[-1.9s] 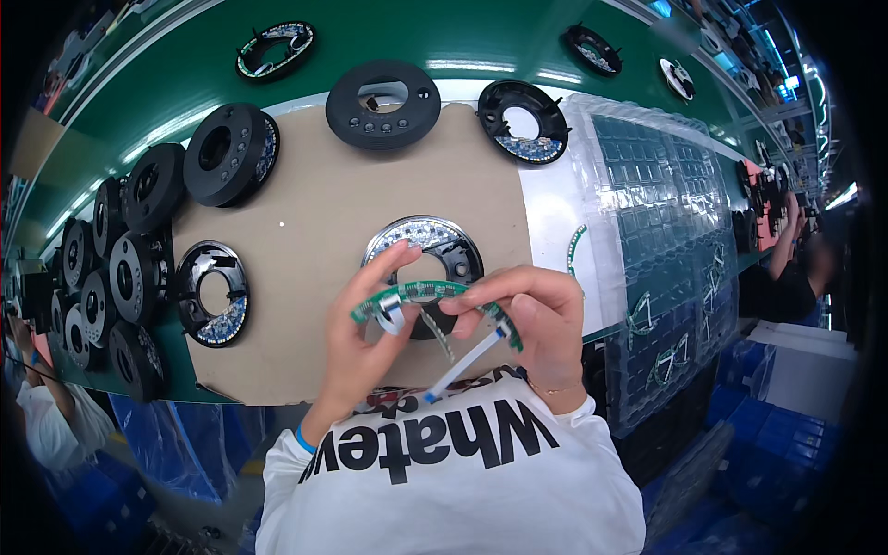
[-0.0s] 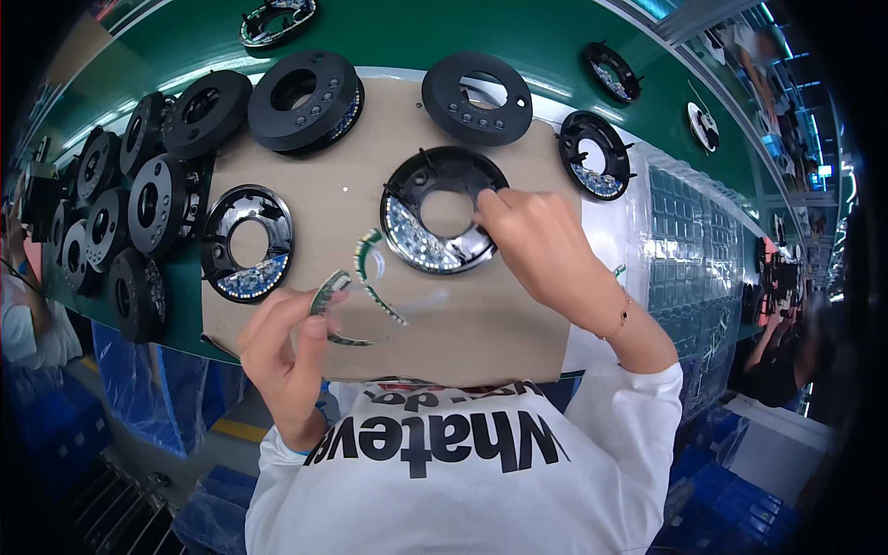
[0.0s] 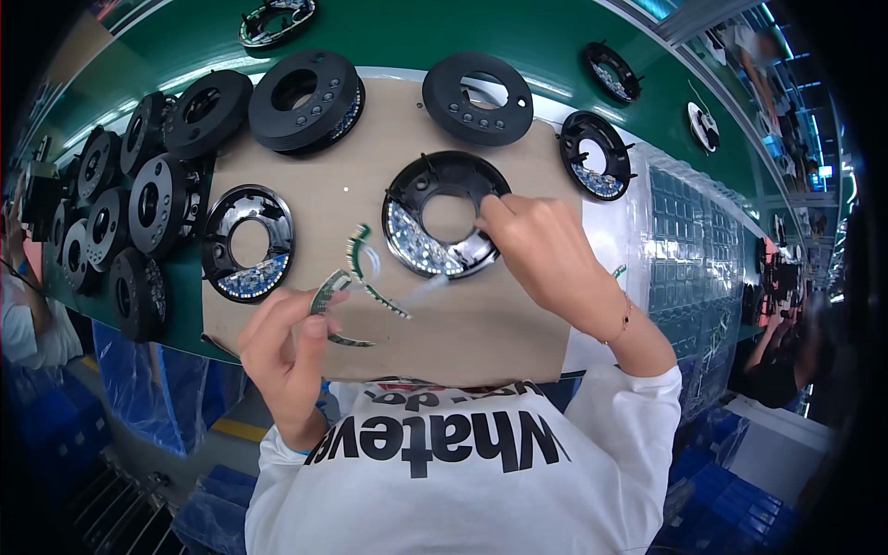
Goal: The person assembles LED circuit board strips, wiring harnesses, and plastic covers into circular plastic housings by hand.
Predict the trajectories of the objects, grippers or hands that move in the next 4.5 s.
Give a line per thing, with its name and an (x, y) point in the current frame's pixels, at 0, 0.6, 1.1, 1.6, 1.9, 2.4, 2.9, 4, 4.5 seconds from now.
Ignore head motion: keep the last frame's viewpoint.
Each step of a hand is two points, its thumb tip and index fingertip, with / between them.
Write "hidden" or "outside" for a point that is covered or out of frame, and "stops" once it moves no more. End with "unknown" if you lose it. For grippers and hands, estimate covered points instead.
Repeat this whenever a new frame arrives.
curved green LED strips with ribbon cables: (352, 280) (390, 234) (445, 250) (460, 261) (481, 263) (459, 267) (456, 243) (418, 198) (410, 202)
black ring housing with blue circuit board: (448, 216) (429, 271) stops
left hand: (323, 312)/(328, 291) (401, 293)/(398, 233) (394, 306)/(350, 222) (443, 303)/(445, 233) (437, 263)/(460, 250) (442, 268)/(452, 249) (439, 251)/(436, 248) (373, 215)/(386, 208) (375, 220)/(384, 207)
right hand: (497, 232)/(501, 226) (414, 339)/(417, 266) (485, 284)/(481, 255) (495, 286)/(480, 265) (514, 292)/(503, 279) (503, 299)/(507, 291) (498, 270)/(496, 268) (456, 216)/(453, 210) (444, 211)/(443, 211)

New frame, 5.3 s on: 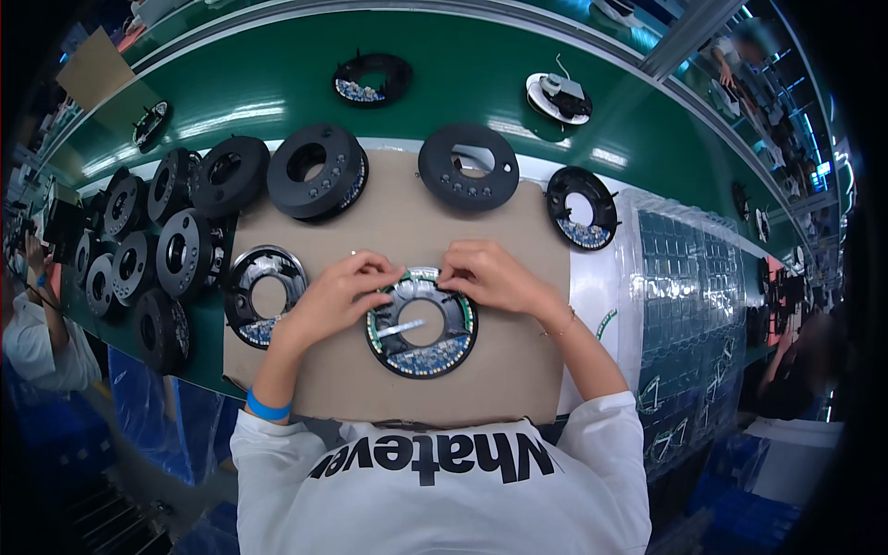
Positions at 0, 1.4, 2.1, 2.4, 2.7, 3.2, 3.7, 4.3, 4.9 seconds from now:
curved green LED strips with ribbon cables: (416, 273) (441, 283) (440, 276) (423, 280) (414, 292) (413, 297) (421, 290) (434, 291) (432, 289)
black ring housing with blue circuit board: (372, 79) (326, 87) (391, 79) (611, 95) (620, 236) (584, 240) (579, 263) stops
left hand: (385, 303)/(403, 274) (407, 298)/(436, 276) (400, 301)/(431, 269) (400, 326)/(402, 291) (416, 341)/(398, 318) (408, 343)/(394, 326) (398, 372)/(396, 345) (369, 345)/(379, 318) (397, 343)/(400, 301)
right hand: (447, 286)/(448, 280) (376, 104)/(343, 81) (418, 53)/(400, 40) (638, 137)/(623, 111) (641, 262)/(633, 241) (615, 259)/(608, 240) (606, 293)/(614, 268) (481, 293)/(467, 277) (471, 301)/(465, 287)

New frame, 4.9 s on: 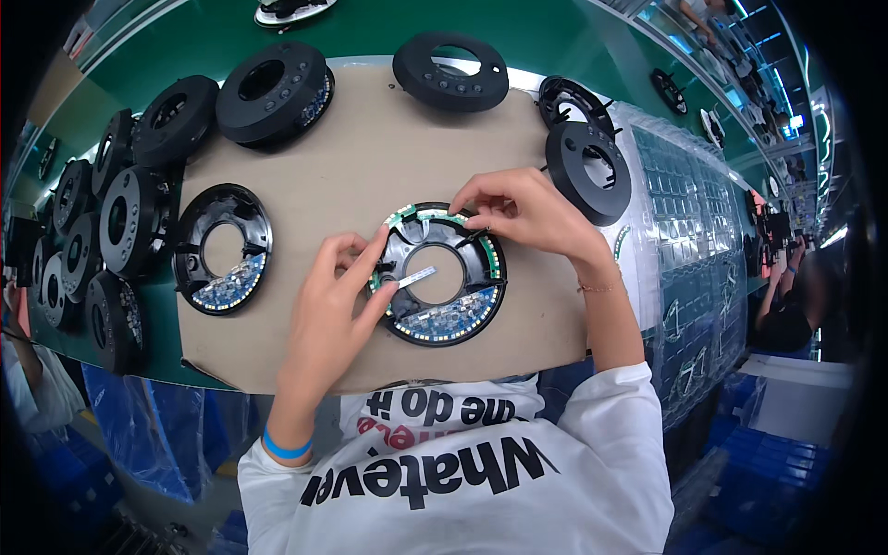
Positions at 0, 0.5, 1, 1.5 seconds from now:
curved green LED strips with ribbon cables: (423, 214) (421, 224) (402, 228) (402, 236)
left hand: (388, 285)/(387, 231) (374, 308)/(389, 250) (378, 302)/(385, 239) (384, 299)/(390, 242)
right hand: (471, 226)/(462, 210) (453, 218)/(441, 204) (421, 223)/(418, 211) (427, 227)/(431, 216)

